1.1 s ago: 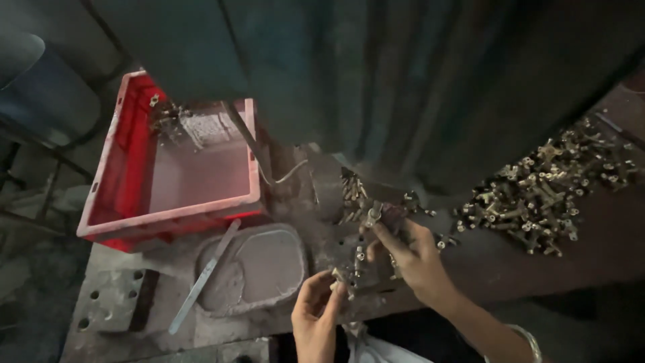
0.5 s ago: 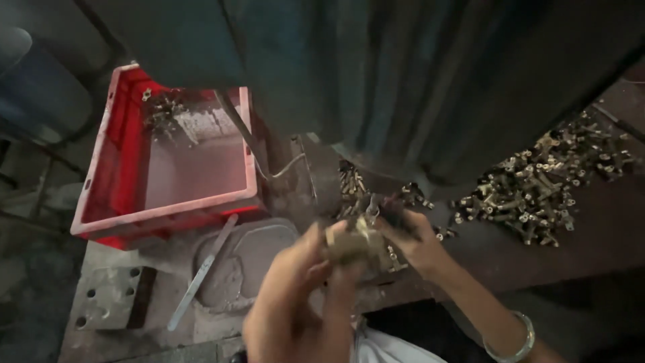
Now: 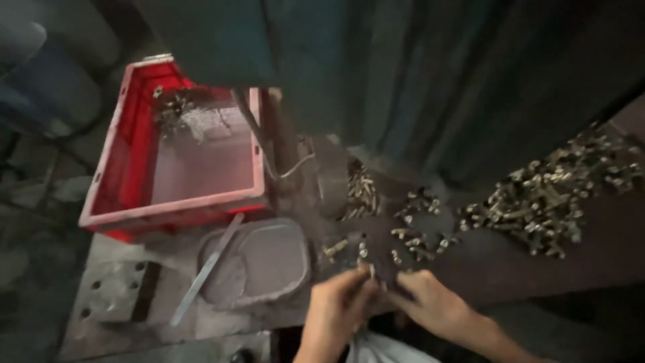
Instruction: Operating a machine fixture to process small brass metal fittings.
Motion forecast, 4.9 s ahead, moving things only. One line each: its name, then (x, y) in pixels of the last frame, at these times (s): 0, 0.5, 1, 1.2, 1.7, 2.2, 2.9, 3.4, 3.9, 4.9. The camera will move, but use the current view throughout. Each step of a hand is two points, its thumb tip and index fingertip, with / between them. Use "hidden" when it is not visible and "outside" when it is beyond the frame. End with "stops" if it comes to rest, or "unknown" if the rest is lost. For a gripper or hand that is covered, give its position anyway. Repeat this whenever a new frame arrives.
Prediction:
dark handheld fixture with metal head: (388, 283) (379, 238) (394, 201) (387, 201) (394, 203) (394, 204) (390, 201) (397, 202) (396, 204) (390, 212)
brass T-shaped fitting: (368, 274) (363, 246) (402, 249) (398, 255) (388, 272) (357, 267) (345, 255) (352, 254) (359, 260) (273, 276)
brass T-shaped fitting: hidden hidden hidden hidden hidden (382, 243) (391, 253) hidden hidden (363, 262)
left hand: (364, 289)/(363, 273) (366, 258)/(358, 238) (378, 255)/(381, 235) (400, 261)/(399, 250) (388, 283)/(389, 264) (350, 280)/(343, 244) (394, 268)/(396, 244) (360, 258)/(356, 244) (366, 269)/(361, 253) (276, 271)/(277, 264)
right hand: (390, 295)/(391, 287) (391, 253)/(382, 240) (393, 216)/(385, 210) (388, 215)/(377, 211) (390, 213)/(379, 218) (390, 214)/(378, 216) (389, 217)/(376, 213) (392, 216)/(377, 208) (391, 216)/(377, 209) (387, 220)/(375, 215)

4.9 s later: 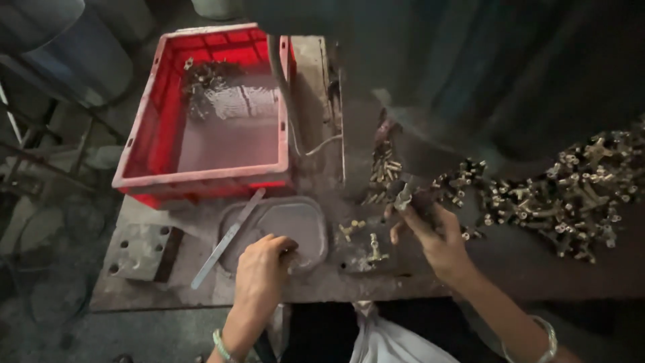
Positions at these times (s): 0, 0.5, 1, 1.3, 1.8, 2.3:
brass T-shaped fitting: (288, 254) (316, 260) (343, 266) (364, 283) hidden hidden
left hand: (292, 249)/(294, 242) (289, 264)/(295, 261) (331, 277)/(333, 268) (376, 283)/(372, 270) (384, 266)/(370, 233) (365, 233)/(357, 209)

